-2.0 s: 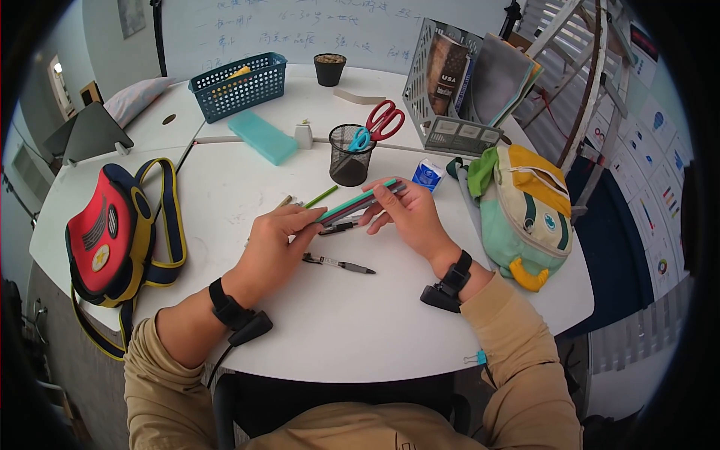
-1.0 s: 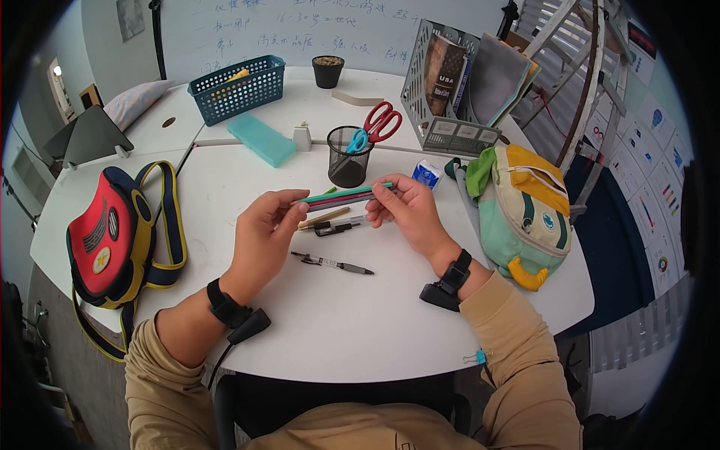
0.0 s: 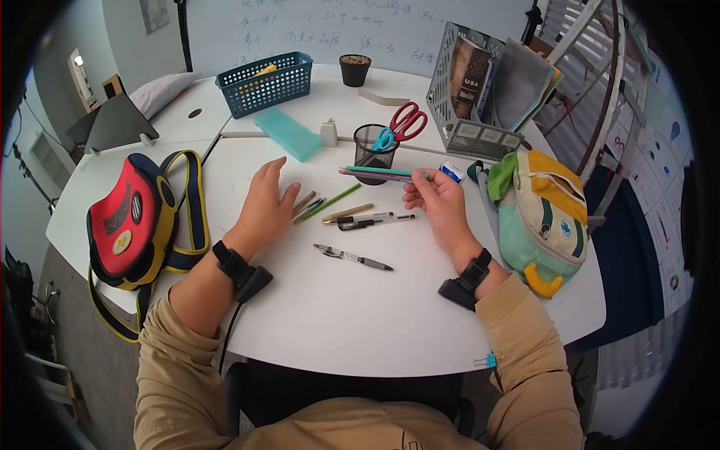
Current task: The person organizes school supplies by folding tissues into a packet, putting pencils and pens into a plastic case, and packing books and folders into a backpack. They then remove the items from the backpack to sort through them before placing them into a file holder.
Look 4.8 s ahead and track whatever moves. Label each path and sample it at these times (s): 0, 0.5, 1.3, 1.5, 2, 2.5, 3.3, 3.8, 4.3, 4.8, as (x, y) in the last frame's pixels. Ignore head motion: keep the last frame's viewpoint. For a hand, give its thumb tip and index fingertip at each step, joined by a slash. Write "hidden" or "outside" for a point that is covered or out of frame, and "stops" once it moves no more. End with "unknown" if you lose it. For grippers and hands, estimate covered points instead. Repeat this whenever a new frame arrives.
translucent teal pencil case: (288, 134) (286, 143) (277, 160) (275, 152) (271, 142) (299, 167) (314, 178) (305, 180) stops
bunch of teal and magenta pencils: (384, 173) (386, 173) (390, 180) (389, 185) (384, 191) stops
gray pencil: (382, 178) (385, 178) (382, 190) (381, 193) (380, 200) hidden hidden hidden hidden hidden
left hand: (292, 186)/(285, 160) (302, 172)/(286, 151) (280, 183)/(250, 166) (279, 173)/(251, 170) (260, 148)/(283, 152) (288, 175)/(323, 169) (317, 193)/(328, 173) (312, 190)/(319, 164) (315, 198)/(318, 161) (315, 193)/(310, 165)
right hand: (417, 173)/(410, 177) (417, 173)/(410, 176) (414, 178)/(411, 180) (414, 185)/(413, 185) (393, 208)/(404, 190) (402, 202)/(404, 199) stops

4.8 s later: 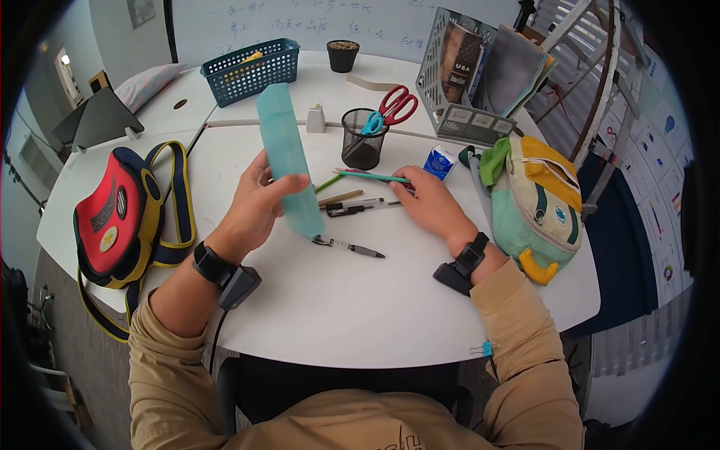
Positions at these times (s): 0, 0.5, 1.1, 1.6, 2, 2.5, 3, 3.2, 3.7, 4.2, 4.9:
translucent teal pencil case: (289, 161) (285, 159) (280, 167) (281, 154) (267, 159) (264, 155) (299, 161) (311, 163) (330, 179) stops
bunch of teal and magenta pencils: (376, 177) (376, 177) (377, 169) (382, 149) (384, 144) (376, 147) (330, 171) (347, 167) (343, 177) (343, 184) (327, 185)
gray pencil: hidden hidden hidden hidden hidden hidden hidden hidden hidden (339, 195) (320, 188)
left hand: (302, 178)/(297, 150) (297, 170)/(292, 153) (275, 153)/(294, 130) (250, 142)/(279, 137) (264, 143)/(275, 151) (289, 164)/(261, 138) (318, 191)/(283, 142) (315, 182)/(291, 143) (320, 192)/(294, 137) (318, 189)/(310, 151) (305, 177)/(302, 149)
right hand: (395, 187)/(397, 183) (395, 186)/(398, 183) (396, 181)/(400, 182) (400, 168)/(396, 171) (402, 168)/(395, 170) (399, 170)/(387, 172) (364, 190)/(353, 195) (367, 188)/(365, 200) (360, 198)/(362, 195) (355, 217)/(359, 187) (363, 217)/(354, 197)

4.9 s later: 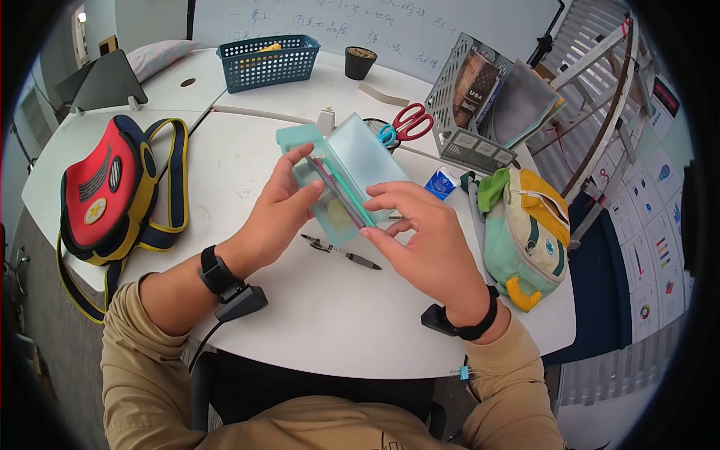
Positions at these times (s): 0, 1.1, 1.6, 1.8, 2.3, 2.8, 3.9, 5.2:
translucent teal pencil case: (341, 182) (340, 181) (340, 183) (340, 182) (342, 184) (290, 144) (266, 134) (308, 153)
bunch of teal and magenta pencils: (344, 191) (338, 189) (336, 189) (336, 189) (339, 196) (290, 157) (268, 149) (306, 159)
gray pencil: (336, 193) (333, 192) (330, 190) (330, 191) (339, 198) (418, 140) hidden hidden
lime green pencil: (338, 187) (338, 187) (338, 187) (338, 187) (338, 187) (338, 187) (338, 187) (301, 163)
left hand: (319, 179)/(316, 150) (321, 185)/(315, 148) (321, 188)/(315, 150) (323, 190)/(318, 147) (324, 194)/(318, 146) (271, 156)/(255, 133) (231, 128)/(232, 118) (262, 141)/(281, 122)
right hand: (375, 229)/(369, 207) (369, 239)/(367, 227) (368, 242)/(355, 229) (366, 238)/(354, 224) (371, 233)/(372, 211) (451, 151)/(448, 155) (367, 197)/(356, 184) (331, 197)/(339, 194)

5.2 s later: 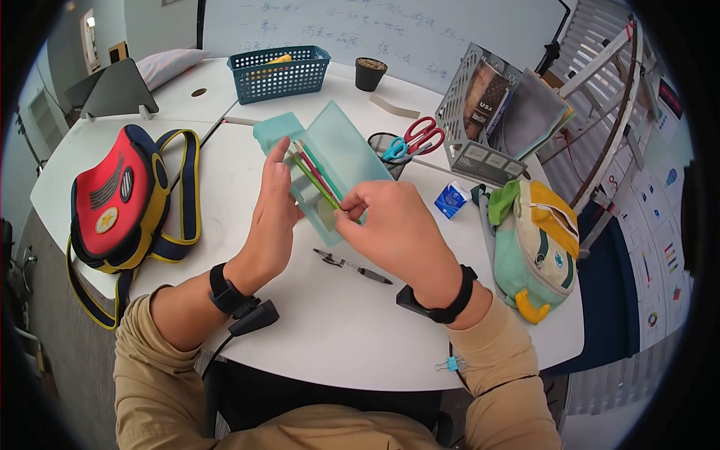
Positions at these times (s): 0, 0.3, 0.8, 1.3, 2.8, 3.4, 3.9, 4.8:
translucent teal pencil case: (322, 171) (313, 171) (310, 176) (297, 168) (258, 152) (268, 158) (309, 181) (335, 200)
bunch of teal and magenta pencils: (319, 177) (317, 186) (307, 187) (286, 180) (256, 169) (264, 174) (307, 191) hidden
lime green pencil: (315, 181) (312, 188) (300, 190) (280, 182) (253, 173) (261, 178) (303, 194) hidden
black capped pen: (364, 234) (364, 234) (364, 234) (364, 234) (364, 234) (366, 236) (354, 188) (331, 214)
gold pen: (350, 220) (350, 220) (350, 220) (350, 220) (363, 207) stops
left hand: (276, 160)/(294, 138) (270, 157)/(285, 137) (283, 154)/(268, 123) (270, 136)/(292, 142) (229, 136)/(240, 133) (238, 140)/(251, 139) (285, 154)/(298, 152) (312, 180)/(339, 183)
right hand: (344, 215)/(352, 211) (350, 197)/(358, 187) (354, 177)/(364, 168) (355, 165)/(351, 171) (378, 213)/(382, 210) (387, 239)/(390, 231) (352, 196)/(361, 194) (331, 207)/(339, 200)

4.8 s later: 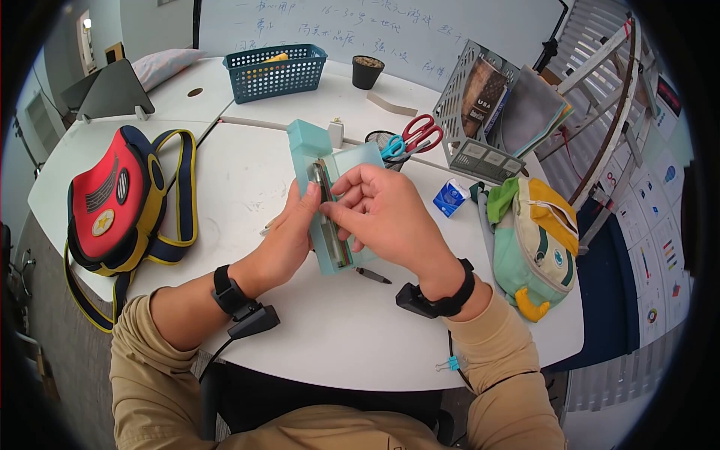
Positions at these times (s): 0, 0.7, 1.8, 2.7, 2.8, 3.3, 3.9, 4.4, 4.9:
translucent teal pencil case: (333, 199) (288, 165) (338, 211) (342, 212) (343, 212) (345, 214) (341, 213) (335, 207) (332, 198)
bunch of teal and magenta pencils: hidden (283, 176) (335, 228) (340, 227) (342, 227) (347, 230) (347, 226) (341, 218) (340, 211)
lime green pencil: hidden (278, 181) (328, 224) (335, 227) (336, 230) (341, 229) (340, 226) (334, 222) (333, 213)
black capped pen: (328, 214) (276, 173) (338, 226) (344, 225) (345, 225) (336, 222) (325, 219) (313, 214) (316, 208)
gray-grip retractable pen: (366, 273) (344, 263) (341, 234) (323, 226) (325, 226) (333, 229) (327, 226) (317, 222) (317, 217)
left hand: (309, 180)/(337, 182) (254, 142)/(277, 142) (315, 178)/(345, 190) (313, 180)/(349, 190) (314, 181)/(349, 191) (319, 181)/(353, 194) (313, 181)/(350, 192) (306, 178)/(345, 186) (298, 172)/(340, 177)
right hand: (329, 206)/(337, 199) (354, 271)/(360, 258) (357, 234)/(341, 224) (361, 236)/(349, 235) (358, 240)/(350, 238) (362, 241)/(355, 237) (357, 240)/(353, 233) (353, 256)/(346, 250) (361, 242)/(354, 238)

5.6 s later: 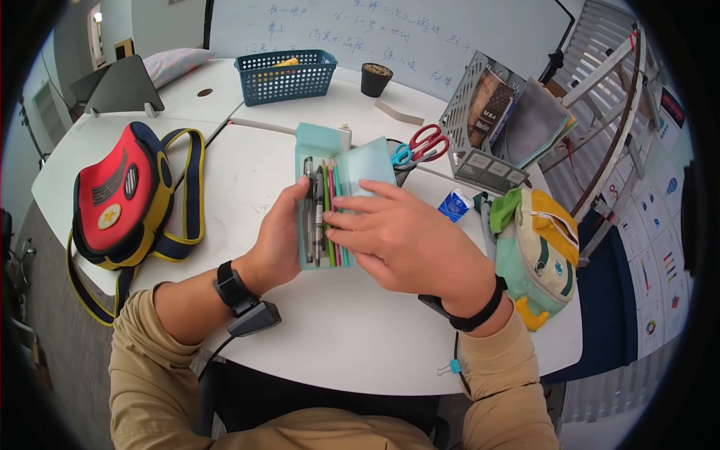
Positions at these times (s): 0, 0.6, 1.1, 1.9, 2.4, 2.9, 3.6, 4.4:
translucent teal pencil case: (335, 198) (332, 197) (332, 197) (301, 168) (311, 179) (348, 211) (278, 150) (298, 166)
bunch of teal and magenta pencils: (336, 210) (335, 209) (331, 212) (298, 179) (314, 189) (347, 196) (277, 161) (300, 174)
lime green pencil: (328, 214) (328, 213) (325, 213) (293, 182) (309, 193) (341, 194) (273, 165) (295, 178)
black capped pen: (309, 209) (310, 210) (314, 209) (281, 181) (296, 193) (280, 183) (259, 169) (280, 183)
gray-grip retractable pen: (318, 216) (317, 215) (319, 214) (289, 188) (303, 197) (288, 186) (269, 172) (291, 184)
clear pen with black grip: hidden hidden hidden (360, 234) (359, 245) (334, 228) (263, 170) (283, 184)
slim white pen: hidden hidden hidden hidden hidden hidden (296, 222) (337, 187)
left hand: (302, 178)/(343, 182) (302, 174)/(343, 182) (303, 172)/(341, 184) (291, 173)/(294, 155) (306, 185)/(312, 164) (320, 192)/(354, 195) (255, 145)/(269, 138) (254, 140)/(294, 137)
right hand: (361, 248)/(345, 239) (361, 246)/(338, 228) (356, 248)/(325, 230) (369, 238)/(369, 227) (356, 245)/(359, 243) (333, 231)/(338, 228) (332, 231)/(320, 208) (347, 222)/(351, 222)

